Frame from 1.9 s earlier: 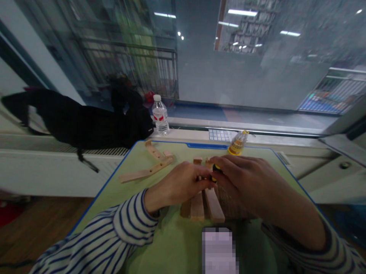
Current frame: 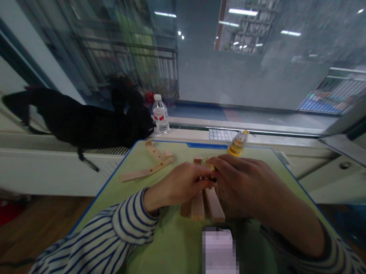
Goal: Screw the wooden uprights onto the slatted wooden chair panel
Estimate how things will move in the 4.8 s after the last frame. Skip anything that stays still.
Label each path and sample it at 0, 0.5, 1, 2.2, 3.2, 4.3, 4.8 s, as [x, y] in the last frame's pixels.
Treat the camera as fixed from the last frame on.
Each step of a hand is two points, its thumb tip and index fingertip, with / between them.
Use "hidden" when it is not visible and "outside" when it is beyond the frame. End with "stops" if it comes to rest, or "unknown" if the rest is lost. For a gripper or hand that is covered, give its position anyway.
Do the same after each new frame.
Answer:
left hand: [214, 184]/[216, 187] [214, 184]/[217, 184] [215, 183]/[214, 184] [215, 184]/[214, 185] [214, 184]/[214, 186] [205, 180]/[209, 158] [204, 181]/[210, 157]

